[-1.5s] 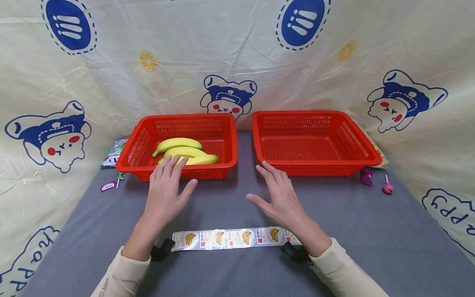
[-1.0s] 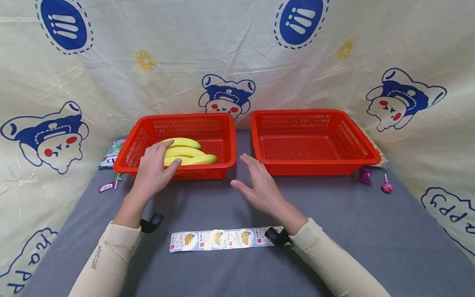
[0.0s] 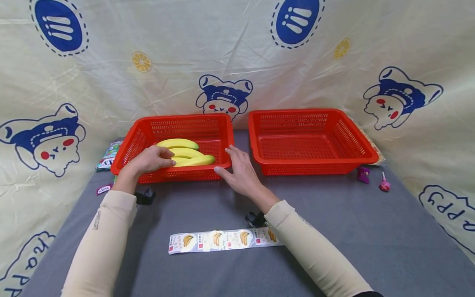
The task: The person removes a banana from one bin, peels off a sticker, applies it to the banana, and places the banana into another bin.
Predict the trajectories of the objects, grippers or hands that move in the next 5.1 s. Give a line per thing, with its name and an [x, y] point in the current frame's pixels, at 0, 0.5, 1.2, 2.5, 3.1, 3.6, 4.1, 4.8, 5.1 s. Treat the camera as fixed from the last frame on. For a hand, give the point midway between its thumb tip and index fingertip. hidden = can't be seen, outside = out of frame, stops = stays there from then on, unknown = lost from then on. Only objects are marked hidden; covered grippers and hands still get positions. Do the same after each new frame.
yellow banana with green tip: [193, 162] [193, 162] [190, 160] [187, 152] [178, 134] [180, 161] [195, 189] [229, 201] [240, 203]
left hand: [184, 160] [186, 164] [186, 165] [186, 151] [172, 137] [171, 167] [187, 194] [224, 202] [235, 203]

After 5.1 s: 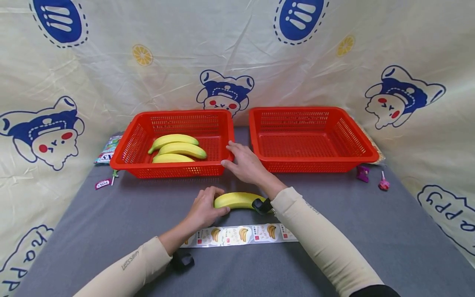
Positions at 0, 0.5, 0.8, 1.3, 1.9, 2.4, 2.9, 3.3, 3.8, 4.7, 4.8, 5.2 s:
white banana-picture sticker: [288, 234] [288, 234] [288, 234] [288, 234] [288, 234] [288, 234] [288, 234] [288, 234] [293, 230] [298, 228] [300, 226] [308, 222]
left hand: [235, 200] [239, 198] [240, 199] [240, 196] [264, 219] [279, 227] stops
right hand: [233, 155] [233, 155] [233, 155] [233, 155] [261, 183] [289, 220] [290, 227] [289, 227] [290, 228] [302, 222] [306, 220] [315, 211]

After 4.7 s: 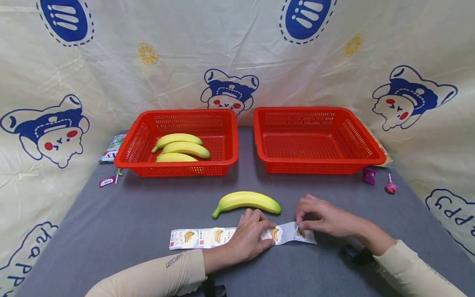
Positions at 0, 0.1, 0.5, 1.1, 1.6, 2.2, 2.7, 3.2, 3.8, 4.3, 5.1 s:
white banana-picture sticker: [304, 233] [306, 230] [314, 227] [282, 223] [270, 221] [252, 205] [248, 195] [245, 191] [246, 194] stops
left hand: [283, 232] [283, 232] [283, 232] [279, 220] [274, 216] [255, 203] [250, 196] [245, 186] [248, 193] stops
right hand: [306, 225] [310, 222] [320, 214] [289, 215] [278, 216] [268, 199] [269, 195] [264, 190] [263, 194] stops

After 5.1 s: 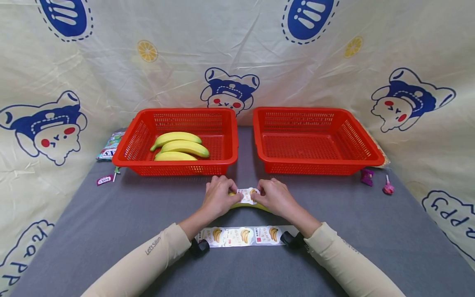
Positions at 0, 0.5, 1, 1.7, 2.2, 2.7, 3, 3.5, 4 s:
right hand: [263, 195] [263, 191] [258, 196] [264, 196] [263, 195] [258, 198] [257, 199] [252, 198] [259, 200]

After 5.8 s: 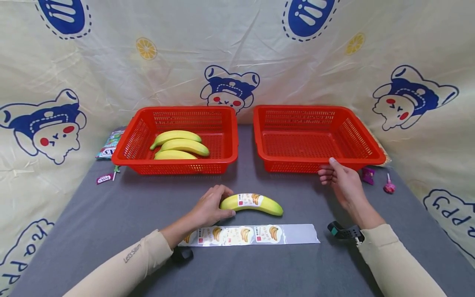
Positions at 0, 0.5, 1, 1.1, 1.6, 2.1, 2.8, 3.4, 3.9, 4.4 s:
yellow banana with green tip: [249, 201] [249, 203] [252, 199] [255, 195] [288, 146] [303, 131] [304, 149] [298, 157] stops
white banana-picture sticker: [250, 200] [250, 201] [253, 198] [255, 192] [285, 144] [302, 128] [305, 147] [302, 155] [297, 155] [297, 155]
left hand: [242, 203] [241, 203] [242, 197] [244, 193] [272, 150] [291, 133] [297, 149] [294, 153] [297, 148] [278, 141]
right hand: [330, 163] [332, 160] [333, 161] [334, 161] [334, 160] [334, 161] [334, 161] [334, 161] [333, 161] [317, 167]

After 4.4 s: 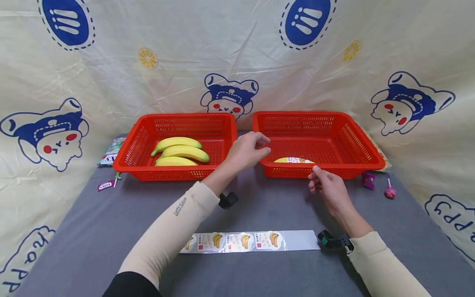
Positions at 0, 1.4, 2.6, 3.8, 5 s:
yellow banana with green tip: [176, 162] [176, 162] [176, 163] [177, 139] [197, 196]
left hand: [277, 146] [177, 141] [181, 160] [175, 140] [193, 199]
right hand: [316, 171] [236, 156] stops

